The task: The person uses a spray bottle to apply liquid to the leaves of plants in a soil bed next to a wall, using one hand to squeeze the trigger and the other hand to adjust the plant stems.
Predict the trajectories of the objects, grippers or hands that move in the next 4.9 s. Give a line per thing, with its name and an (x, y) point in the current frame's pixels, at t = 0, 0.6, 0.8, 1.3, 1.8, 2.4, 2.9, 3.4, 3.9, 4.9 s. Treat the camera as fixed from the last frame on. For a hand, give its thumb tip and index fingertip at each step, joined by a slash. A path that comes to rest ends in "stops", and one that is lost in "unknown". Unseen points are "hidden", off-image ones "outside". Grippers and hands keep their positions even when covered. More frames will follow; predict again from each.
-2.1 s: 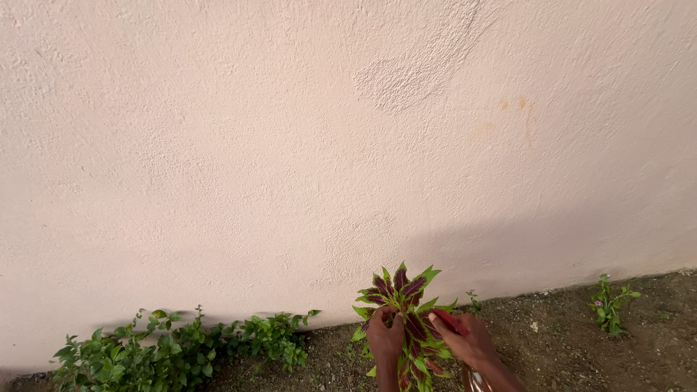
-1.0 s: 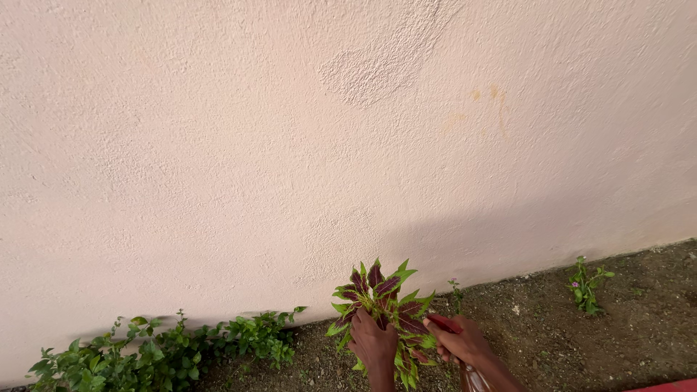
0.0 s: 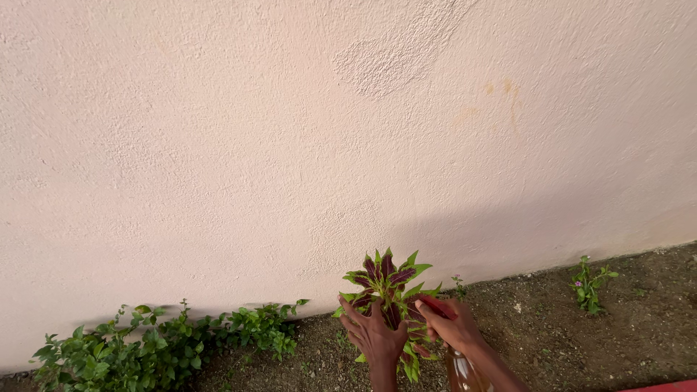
clear spray bottle with red trigger head: (460, 360) (461, 367) (465, 364) (468, 363) (473, 363) (466, 365) (467, 367) (470, 371) (463, 366) (461, 362)
left hand: (402, 327)/(378, 300) (411, 313)/(398, 320) (412, 311)/(399, 317) (412, 306)/(377, 296) (380, 305)/(375, 313) (389, 287)/(376, 296) (398, 298)/(368, 289) (384, 288)/(360, 280) (387, 310)/(375, 294) (392, 297)/(379, 284)

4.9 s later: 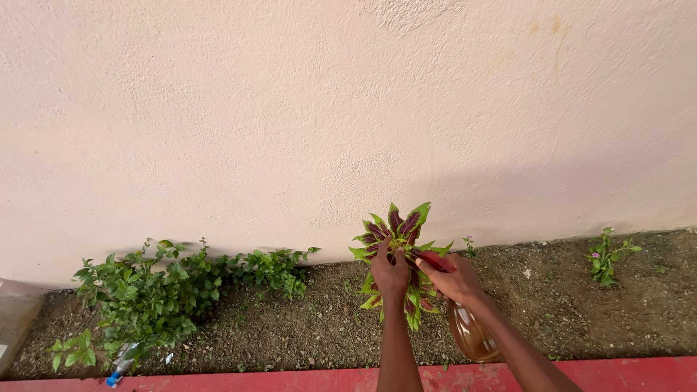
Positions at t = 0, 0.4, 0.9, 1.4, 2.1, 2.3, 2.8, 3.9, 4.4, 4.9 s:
clear spray bottle with red trigger head: (462, 314) (462, 315) (466, 317) (470, 317) (460, 321) (461, 323) (466, 322) (477, 331) (472, 328) (465, 325)
left hand: (400, 248)/(388, 236) (405, 252)/(390, 238) (404, 257)/(389, 245) (402, 259)/(388, 248) (401, 259)/(389, 248) (402, 260)/(388, 249) (402, 260)/(387, 249) (396, 263)/(391, 261) stops
right hand: (419, 263)/(430, 275) (419, 267)/(431, 277) (425, 266)/(428, 263) (432, 263)/(440, 268) (412, 275)/(423, 289) (416, 273)/(428, 285) (423, 272)/(434, 285) (432, 285)/(439, 299) (424, 279)/(439, 298) (424, 273)/(431, 288)

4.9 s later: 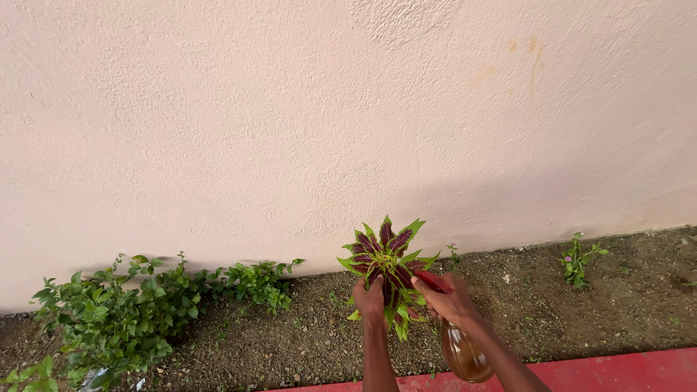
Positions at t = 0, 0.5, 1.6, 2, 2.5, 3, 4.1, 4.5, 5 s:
clear spray bottle with red trigger head: (456, 334) (460, 331) (454, 328) (453, 327) (453, 328) (454, 330) (467, 337) (441, 335) (376, 316)
left hand: (381, 277)/(376, 272) (378, 283)/(355, 266) (392, 260)/(378, 247) (390, 259)/(376, 247) (392, 261)/(376, 250) (388, 263)/(376, 251) (387, 270)/(373, 259) (377, 274)/(364, 259) (355, 256)/(365, 271)
right hand: (414, 283)/(421, 298) (420, 280)/(426, 296) (410, 280)/(421, 295) (410, 280)/(423, 294) (412, 280)/(421, 294) (412, 280)/(425, 299) (428, 284)/(436, 294) (404, 282)/(413, 297) (358, 260)/(361, 275)

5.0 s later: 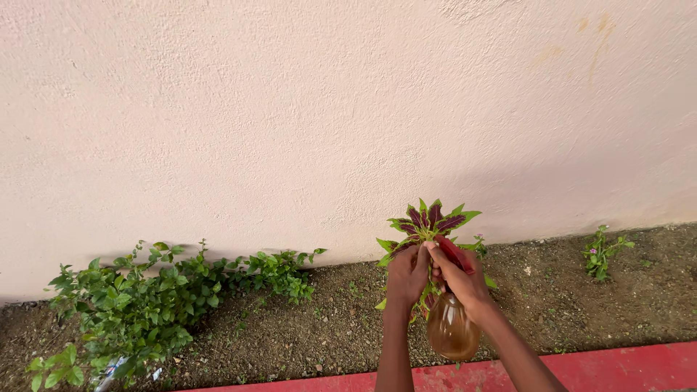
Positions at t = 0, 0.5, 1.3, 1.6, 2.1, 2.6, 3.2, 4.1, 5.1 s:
clear spray bottle with red trigger head: (452, 306) (467, 279) (500, 304) (490, 310) (458, 335) (451, 341) (462, 331) (468, 343) (445, 351)
left hand: (427, 245)/(432, 260) (419, 236)/(455, 264) (442, 241)/(438, 251) (428, 252)/(420, 253) (415, 258)/(405, 253) (415, 268)/(408, 259) (417, 255)/(408, 251) (397, 270)/(403, 286) (396, 297)/(393, 303)
right hand: (430, 248)/(431, 264) (444, 232)/(443, 236) (474, 275)/(477, 278) (467, 281)/(471, 288) (441, 300)/(442, 289) (432, 305)/(434, 302) (441, 315)/(443, 309) (453, 347)/(450, 337) (433, 348)/(434, 339)

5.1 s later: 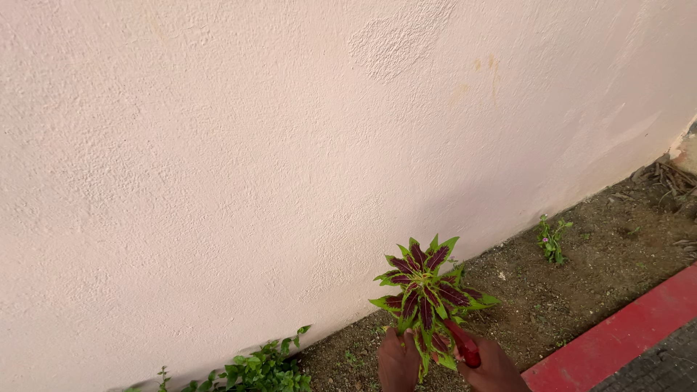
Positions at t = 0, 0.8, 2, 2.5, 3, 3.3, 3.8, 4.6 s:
clear spray bottle with red trigger head: (472, 362) (481, 362) (480, 376) (466, 370) (455, 360) (453, 355) (457, 364) (453, 355)
left hand: (408, 328)/(406, 336) (415, 356)/(406, 356) (420, 335)/(401, 335) (420, 332)/(404, 329) (417, 326)/(404, 324) (408, 328)/(398, 324) (402, 325)/(393, 322) (404, 320)/(403, 321)
right hand: (460, 364)/(457, 354) (483, 369)/(478, 360) (457, 359)/(455, 352) (446, 354)/(443, 349) (439, 347)/(436, 341) (435, 341)/(432, 330) (435, 351)/(436, 349) (435, 343)/(435, 343)

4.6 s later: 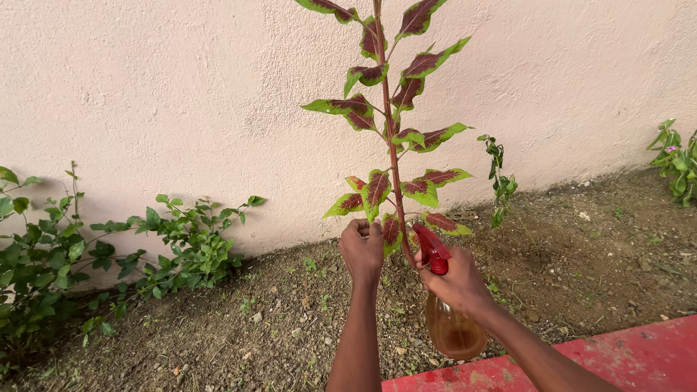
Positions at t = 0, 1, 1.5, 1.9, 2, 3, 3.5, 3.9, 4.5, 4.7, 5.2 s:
clear spray bottle with red trigger head: (449, 301) (471, 310) (505, 316) (503, 321) (496, 317) (463, 273) (466, 292) (456, 280) (455, 287) (448, 290) (449, 286)
left hand: (375, 222)/(375, 227) (385, 245)/(370, 241) (380, 253)/(373, 248) (380, 247)/(371, 243) (377, 244)/(371, 242) (370, 201)/(358, 199) (376, 213)/(372, 212) (372, 215)/(368, 212) (372, 218)/(366, 216) (373, 220)/(357, 213) (369, 221)/(352, 214)
right hand: (419, 268)/(420, 270) (438, 284)/(437, 281) (477, 280)/(486, 287) (470, 287)/(471, 286) (463, 285)/(465, 286) (442, 237)/(442, 235) (443, 254)/(452, 265) (434, 243)/(434, 246) (428, 251)/(426, 247) (420, 258)/(416, 244) (423, 255)/(421, 241)

